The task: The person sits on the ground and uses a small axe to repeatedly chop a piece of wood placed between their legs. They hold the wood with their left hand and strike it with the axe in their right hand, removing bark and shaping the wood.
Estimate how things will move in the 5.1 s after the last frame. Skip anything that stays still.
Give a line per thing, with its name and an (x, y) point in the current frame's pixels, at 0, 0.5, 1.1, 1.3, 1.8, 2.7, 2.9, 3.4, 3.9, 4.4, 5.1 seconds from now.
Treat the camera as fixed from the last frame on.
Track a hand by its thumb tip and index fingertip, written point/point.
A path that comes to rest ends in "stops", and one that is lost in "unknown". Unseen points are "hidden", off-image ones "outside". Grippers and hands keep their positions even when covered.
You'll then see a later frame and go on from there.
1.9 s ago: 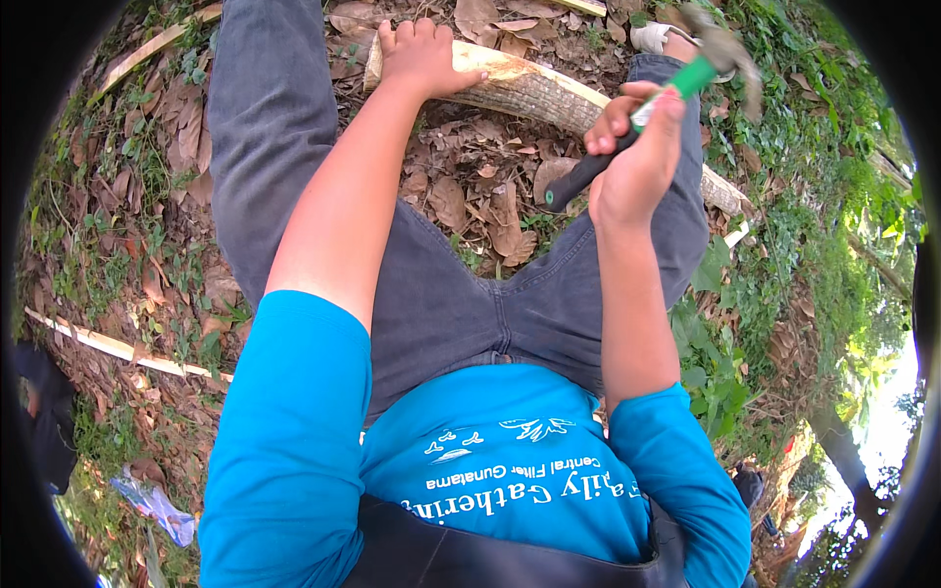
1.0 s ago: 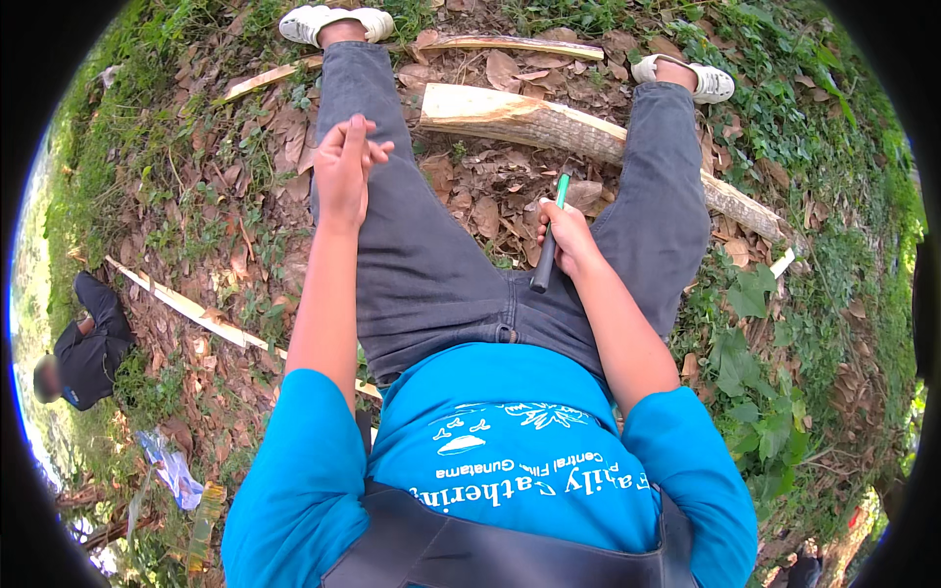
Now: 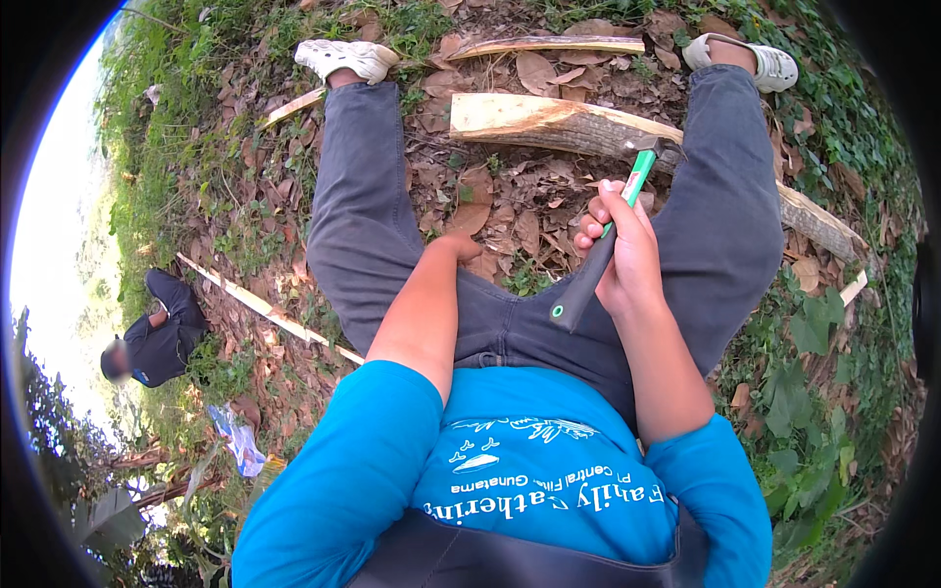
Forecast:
claw hammer with green and black handle: (620, 213) (606, 212) (580, 209) (566, 214) (578, 216) (609, 225) (613, 230) (591, 220) (591, 220) (582, 217) (589, 221)
long curved piece of wood with bark: (632, 137) (632, 137) (632, 137) (632, 137) (632, 137) (632, 137) (662, 145) (645, 159) (644, 157) (654, 152) (646, 167)
small metal nail: hidden hidden hidden (441, 158) (546, 199) (577, 197) (583, 202) (569, 201) (557, 201) (546, 200) (537, 205)
left hand: (473, 249)/(462, 252) (452, 204)/(443, 198) (446, 193)/(440, 193) (443, 170)/(444, 176) (538, 213)/(553, 209) (503, 139)/(490, 84) (483, 140)/(493, 85) (482, 167)/(486, 127) (477, 161)/(488, 126) (475, 159)/(494, 106) (186, 263)/(191, 240)
right hand: (605, 186)/(610, 194) (592, 187)/(596, 196) (559, 189)/(562, 196) (540, 194)/(549, 199) (544, 201)/(561, 194) (578, 204)/(594, 202) (583, 205)/(593, 206) (554, 204)/(576, 199) (553, 205)/(579, 200) (545, 212)/(567, 199) (551, 208)/(578, 197)

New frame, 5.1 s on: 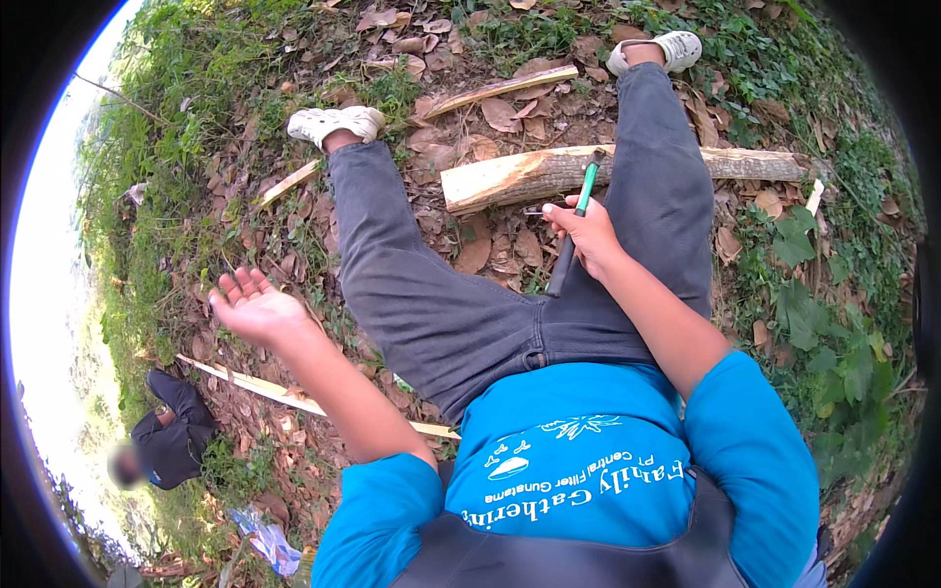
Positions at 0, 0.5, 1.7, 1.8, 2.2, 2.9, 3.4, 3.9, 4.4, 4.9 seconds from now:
claw hammer with green and black handle: (579, 213) (572, 200) (573, 218) (576, 219) (576, 227) (546, 175) (547, 170) (542, 167) (550, 147) (544, 172)
small metal nail: (534, 213) (537, 211) (498, 163) (498, 163) (500, 162) (498, 166) (496, 166) (496, 166) (497, 166) hidden
left hand: (222, 293)/(223, 278) (541, 225)/(532, 204) (498, 163)/(494, 159) (498, 163)/(494, 158) (500, 163)/(498, 159) (503, 164)/(499, 159) (504, 164)/(499, 159) (503, 164)/(498, 159) (504, 166)/(502, 162) (492, 170)/(486, 161)
right hand: (547, 209)/(564, 199) (539, 208)/(559, 191) (557, 213)/(557, 212) (558, 212)/(560, 211) (565, 235)/(576, 226) (553, 200)/(552, 174) (549, 193)/(548, 163) (542, 193)/(544, 163) (545, 181)/(551, 146) (546, 199)/(547, 166)

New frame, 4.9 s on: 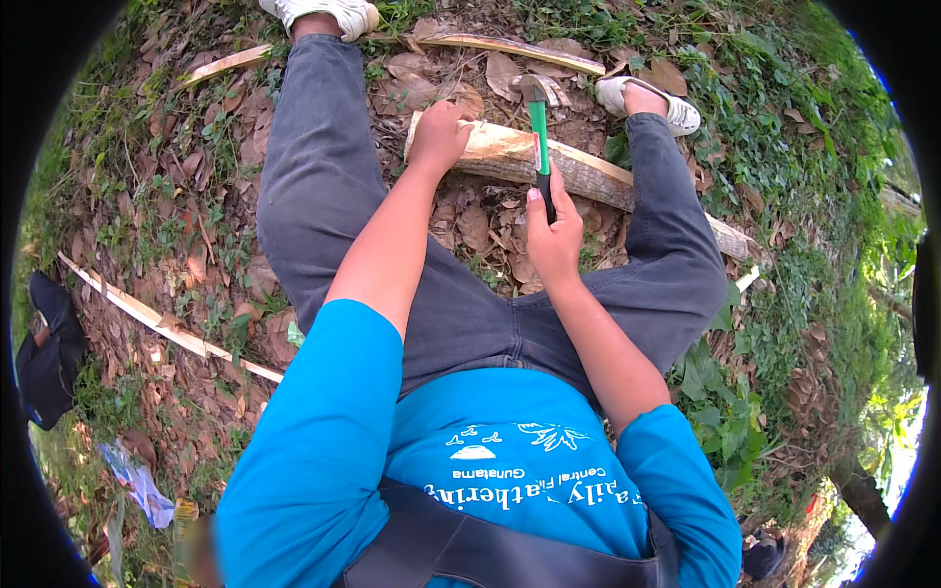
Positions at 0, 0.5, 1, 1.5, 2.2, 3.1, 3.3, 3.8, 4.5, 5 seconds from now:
claw hammer with green and black handle: (543, 165) (534, 164) (497, 193) (574, 146) (529, 167) (539, 169) (660, 121) (542, 167) (536, 171) (601, 188)
long curved piece of wood with bark: (593, 176) (595, 178) (595, 179) (601, 181) (590, 176) (592, 177) (589, 177) (591, 176) (588, 175) (578, 164)
left hand: (468, 127)/(467, 114) (444, 163)/(403, 119) (447, 156)/(410, 116) stops
right hand: (532, 194)/(548, 160) (534, 191)/(544, 161) (505, 211)/(509, 176) (558, 162)/(555, 152) (528, 175)/(525, 170) (530, 188)/(533, 173) (631, 144)/(642, 119) (531, 180)/(536, 161) (528, 190)/(529, 173) (564, 180)/(572, 166)

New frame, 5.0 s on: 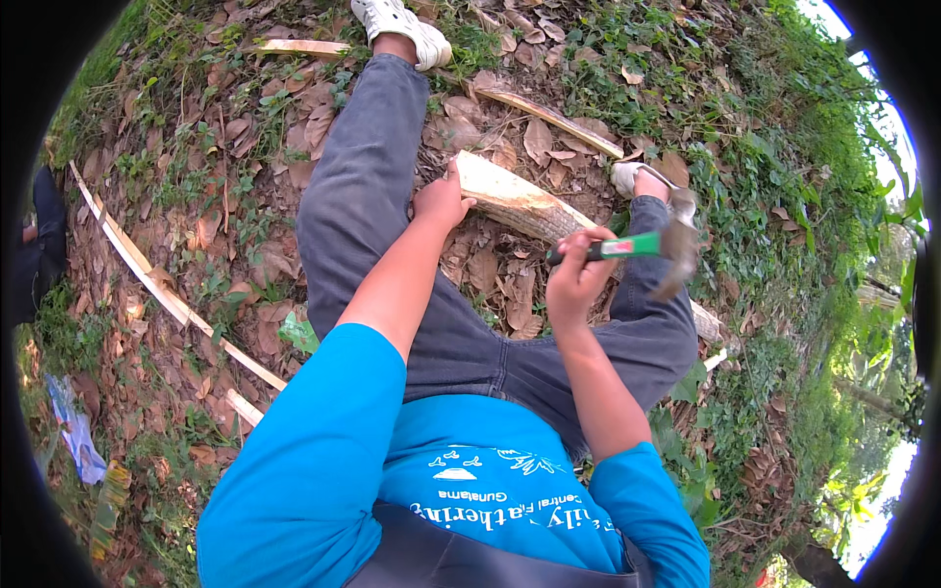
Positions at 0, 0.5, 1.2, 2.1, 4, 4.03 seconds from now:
claw hammer with green and black handle: (610, 248) (552, 227) (700, 159) (572, 189) (590, 174) (578, 205)
long curved piece of wood with bark: (585, 231) (590, 239) (592, 224) (571, 205) (584, 216) (573, 213)
left hand: (472, 200)/(449, 158) (474, 198)/(452, 156) (492, 172)/(457, 137) (500, 172)/(469, 138) stops
right hand: (582, 237)/(590, 227) (532, 241)/(535, 227) (676, 163)/(671, 143) (569, 196)/(567, 193) (618, 158)/(616, 165) (601, 175)/(601, 184)

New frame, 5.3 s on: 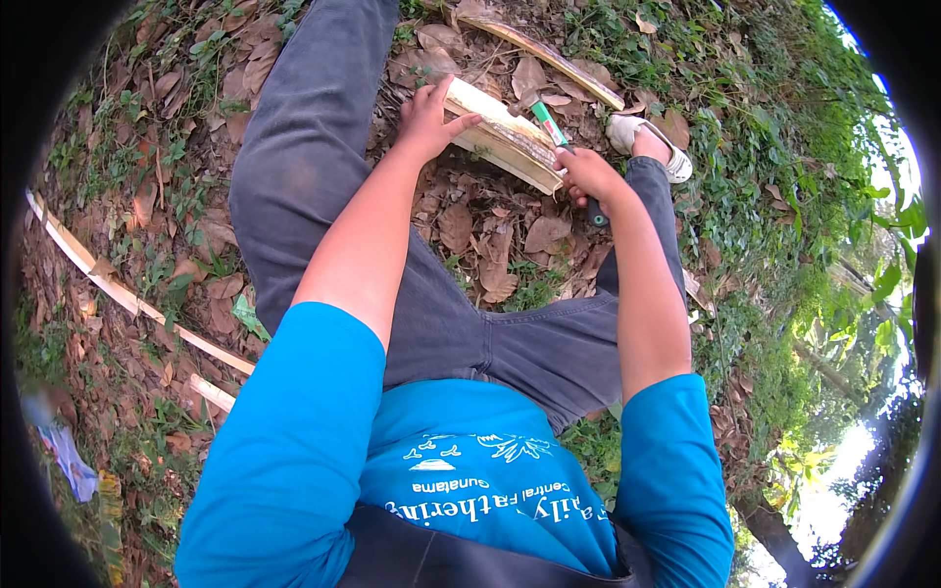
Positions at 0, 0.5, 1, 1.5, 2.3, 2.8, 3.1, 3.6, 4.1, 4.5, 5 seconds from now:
claw hammer with green and black handle: (565, 148) (533, 207) (511, 199) (510, 198) (504, 201) (501, 202) (501, 204) (499, 205) (496, 189) (503, 195) (502, 194)
long curved piece of wood with bark: (556, 162) (582, 201) stops
left hand: (479, 122)/(447, 77) (445, 133)/(435, 96) outside outside (680, 529)/(743, 507) (361, 151)/(360, 145) (358, 150)/(360, 146) (355, 162)/(356, 147) (414, 174)/(413, 165) (387, 172)/(385, 159) (389, 172)/(387, 164)
right hand: (553, 150)/(555, 171) (518, 213)/(518, 220) (495, 204)/(493, 209) (493, 202)/(492, 206) (490, 201)/(487, 205) (482, 204)/(483, 211) (482, 206)/(483, 213) (481, 207)/(482, 213) (484, 193)/(476, 191) stops

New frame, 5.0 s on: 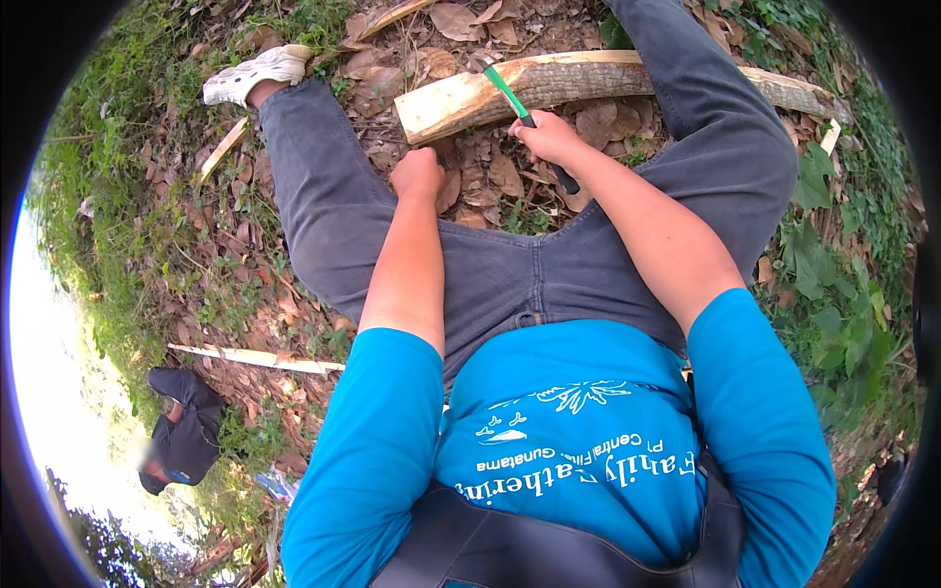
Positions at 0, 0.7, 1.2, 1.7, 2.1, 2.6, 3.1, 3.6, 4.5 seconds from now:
claw hammer with green and black handle: (528, 121) (515, 124) (523, 116) (533, 109) (543, 105) (508, 46) (489, 44) (483, 39) (474, 34)
long curved piece of wood with bark: (617, 73) (617, 73) (617, 73) (617, 73) (605, 67) (601, 55) (596, 55) stops
small metal nail: hidden (485, 148) (491, 133) hidden hidden hidden (463, 59) stops
left hand: (435, 171)/(431, 164) (486, 170)/(480, 167) (490, 147)/(481, 141) (458, 132)/(430, 81) (442, 124)/(427, 71) (443, 103)/(431, 62) (459, 100)/(455, 62) (445, 64)/(452, 54) (463, 61)/(457, 58)
right hand: (514, 128)/(512, 133) (488, 138)/(497, 139) (496, 135)/(504, 136) (507, 125)/(514, 126) (517, 121)/(522, 120) (484, 61)/(492, 65) (466, 59)/(477, 64) (462, 53)/(474, 57) (462, 53)/(469, 55)

